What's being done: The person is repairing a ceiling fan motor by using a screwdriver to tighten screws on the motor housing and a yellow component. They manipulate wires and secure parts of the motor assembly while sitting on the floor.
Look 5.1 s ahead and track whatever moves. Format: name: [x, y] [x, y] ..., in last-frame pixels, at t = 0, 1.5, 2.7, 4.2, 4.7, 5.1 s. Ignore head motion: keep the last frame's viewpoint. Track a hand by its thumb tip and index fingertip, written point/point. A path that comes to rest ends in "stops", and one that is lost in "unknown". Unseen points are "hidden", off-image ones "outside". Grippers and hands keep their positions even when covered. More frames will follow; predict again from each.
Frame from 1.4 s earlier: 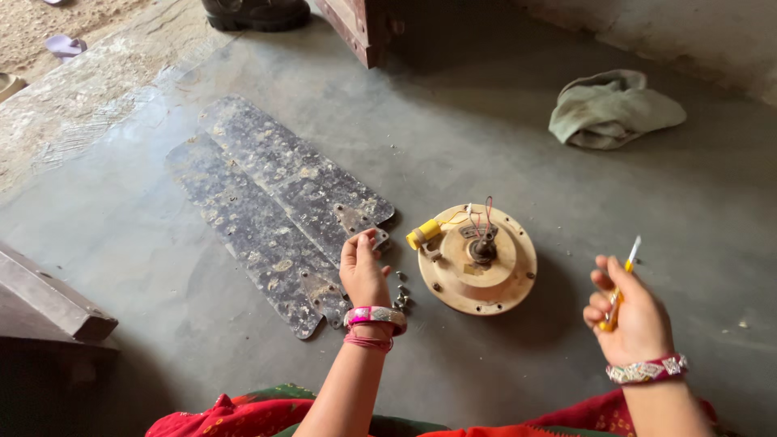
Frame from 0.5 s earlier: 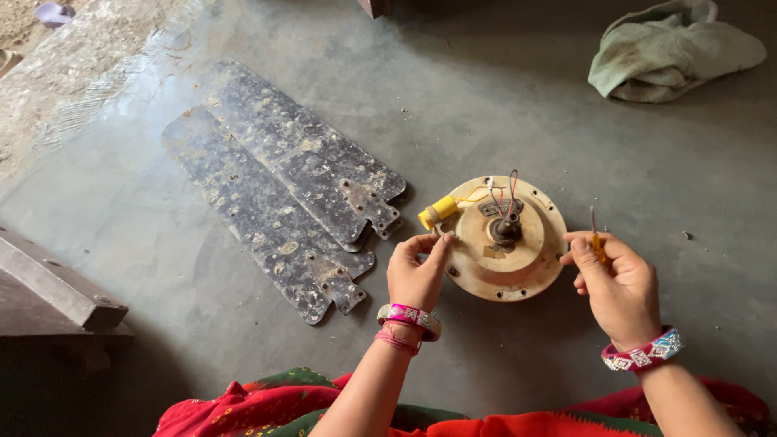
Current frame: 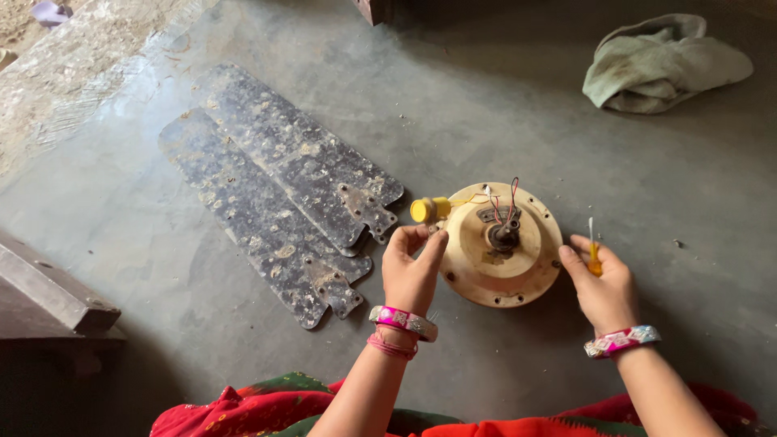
yellow-handled screwdriver: [594, 255] [638, 239] [644, 210] [583, 238] [590, 247] [604, 247]
yellow capacitor with terminal block: [431, 210] [451, 218] [477, 204] [495, 202] [493, 218] [511, 243]
round cream fan motor: [499, 245] [509, 301] stops
left hand: [440, 235]/[430, 238] [466, 229]/[452, 235] [483, 231]/[487, 201] [506, 236]/[498, 175] [498, 246]/[468, 182] [520, 259]/[512, 223]
right hand: [564, 246]/[572, 237] [597, 240]/[592, 229] [638, 208]/[603, 197] [528, 255]/[536, 230] [535, 252]/[532, 233] [549, 251]/[539, 228]

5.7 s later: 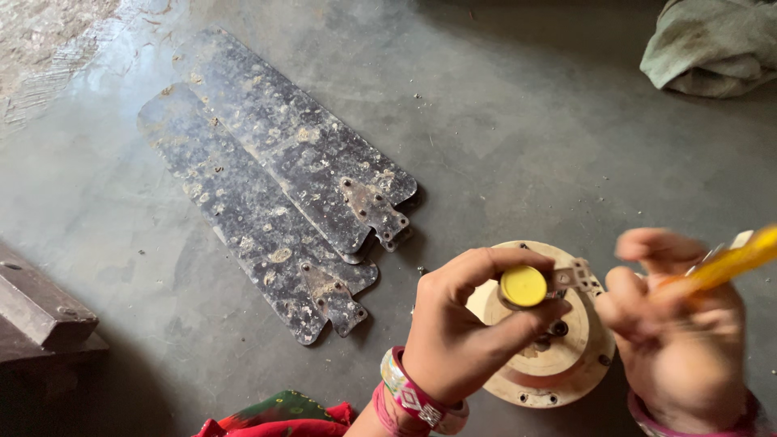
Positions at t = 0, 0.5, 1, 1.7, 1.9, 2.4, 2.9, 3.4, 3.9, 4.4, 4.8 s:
yellow-handled screwdriver: [716, 269] [702, 269] [694, 273] [696, 277] [694, 278] [691, 256] [687, 261] [688, 258] [688, 253] [695, 263] [698, 269]
yellow capacitor with terminal block: [535, 284] [509, 263] [510, 262] [507, 257] [505, 257] [502, 253] [500, 249] [508, 253] [506, 253] [510, 256] [511, 259]
left hand: [549, 314]/[543, 266] [528, 283]/[529, 246] [527, 282]/[530, 243] [525, 277]/[526, 238] [521, 277]/[522, 239] [524, 274]/[520, 234] [521, 271]/[516, 230] [530, 277]/[522, 234] [528, 277]/[521, 232] [529, 279]/[527, 235] [529, 283]/[525, 243]
right hand: [687, 291]/[647, 243] [750, 277]/[690, 274] [719, 270]/[671, 272] [702, 279]/[672, 275] [692, 280]/[665, 268] [678, 259]/[693, 242] [680, 272]/[698, 254] [703, 260]/[680, 232] [689, 265]/[700, 241] [713, 272]/[710, 273] [714, 275]/[703, 277]

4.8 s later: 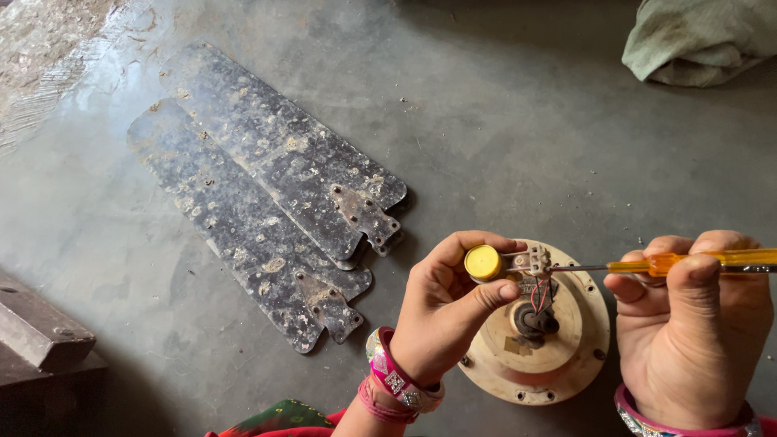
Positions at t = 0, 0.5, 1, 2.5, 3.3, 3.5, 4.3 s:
yellow-handled screwdriver: [680, 265] [677, 264] [670, 278] [675, 258] [676, 262] [672, 269] [664, 279]
yellow capacitor with terminal block: [494, 262] [495, 263] [493, 268] [517, 277] [524, 283] [498, 259] [494, 256]
left hand: [512, 286]/[509, 246] [514, 285]/[510, 247] [497, 274]/[516, 247] [519, 296]/[525, 241] [507, 303]/[531, 250] [519, 275]/[512, 228] [508, 271]/[511, 228]
right hand: [695, 270]/[685, 272] [695, 270]/[689, 272] [686, 287]/[690, 281] [711, 262]/[696, 260] [717, 261]/[702, 258] [702, 273]/[694, 274] [687, 293]/[689, 287]

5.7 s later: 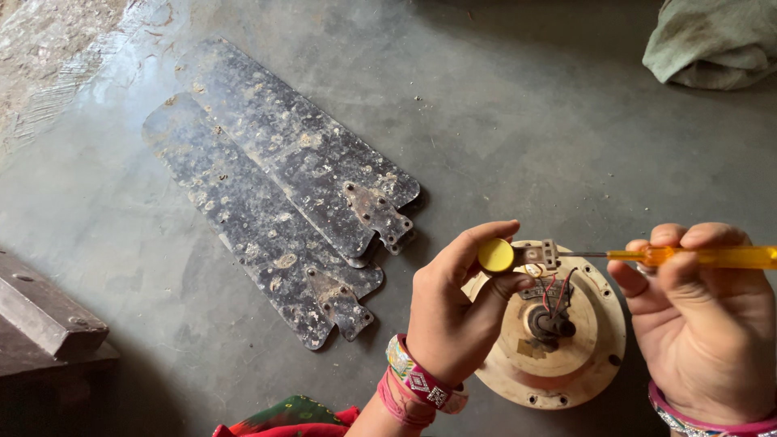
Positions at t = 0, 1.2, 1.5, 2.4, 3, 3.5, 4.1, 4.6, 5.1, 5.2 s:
yellow-handled screwdriver: [680, 256] [612, 298] [628, 289] [626, 300] [692, 280] [684, 278] [683, 280] [681, 286] [676, 270] [676, 269]
yellow capacitor with terminal block: [507, 255] [530, 268] [529, 267] [529, 265] [506, 254] [510, 255] [510, 255] [499, 248] [507, 253] [506, 252]
left hand: [525, 277]/[513, 226] [536, 288]/[534, 232] [535, 289]/[532, 232] [536, 289]/[534, 228] [519, 272]/[518, 225] [523, 272]/[523, 225] [524, 274]/[522, 225] [516, 265]/[507, 219] [520, 273]/[515, 223] [517, 271]/[513, 223]
right hand: [685, 260]/[692, 255] [587, 272]/[598, 274] [595, 270]/[596, 277] [592, 276]/[597, 278] [763, 265]/[680, 258] [735, 308]/[692, 284] [734, 293]/[693, 291] [663, 285]/[656, 279] [644, 272]/[626, 265] [644, 268]/[628, 257]

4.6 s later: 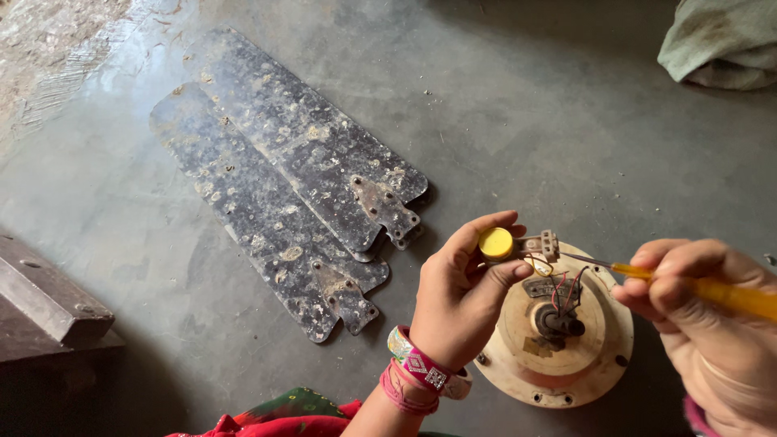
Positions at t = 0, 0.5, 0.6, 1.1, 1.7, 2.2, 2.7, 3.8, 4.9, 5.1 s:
yellow-handled screwdriver: [692, 286] [686, 271] [688, 269] [693, 278] [711, 284] [690, 305] [688, 296] [696, 266] [693, 299] [692, 296]
yellow capacitor with terminal block: [507, 245] [515, 250] [514, 249] [514, 251] [513, 257] [517, 259] [517, 261] [520, 254] [521, 260] [520, 261]
left hand: [524, 263]/[516, 216] [528, 271]/[523, 220] [526, 268]/[522, 220] [532, 272]/[524, 218] [517, 257]/[525, 223] [521, 262]/[531, 225] [525, 267]/[531, 231] [534, 271]/[524, 225] [530, 264]/[538, 232] [531, 264]/[537, 232]
right hand: [673, 285]/[666, 279] [654, 272]/[635, 264] [654, 268]/[638, 257] [642, 260]/[636, 271] [660, 268]/[677, 257] [630, 286]/[657, 280] [635, 282]/[653, 282] [649, 261]/[638, 271] [641, 275]/[656, 279] [637, 275]/[653, 277]

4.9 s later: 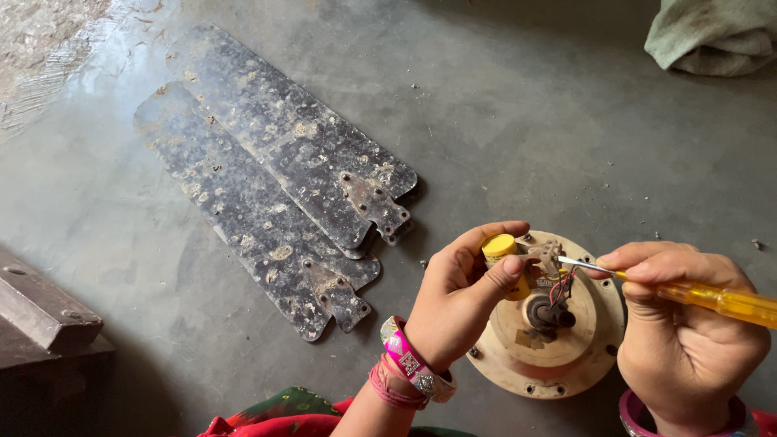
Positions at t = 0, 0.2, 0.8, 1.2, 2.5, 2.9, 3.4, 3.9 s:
yellow-handled screwdriver: [680, 290] [679, 288] [680, 279] [682, 266] [678, 284] [676, 287] [675, 283] [679, 271]
right hand: [628, 267]/[643, 272] [624, 267]/[640, 269] [621, 264]/[628, 260] [629, 256]/[621, 254] [627, 269]/[639, 268] [622, 268]/[635, 270] [624, 269]/[632, 268] [633, 265]/[629, 266]

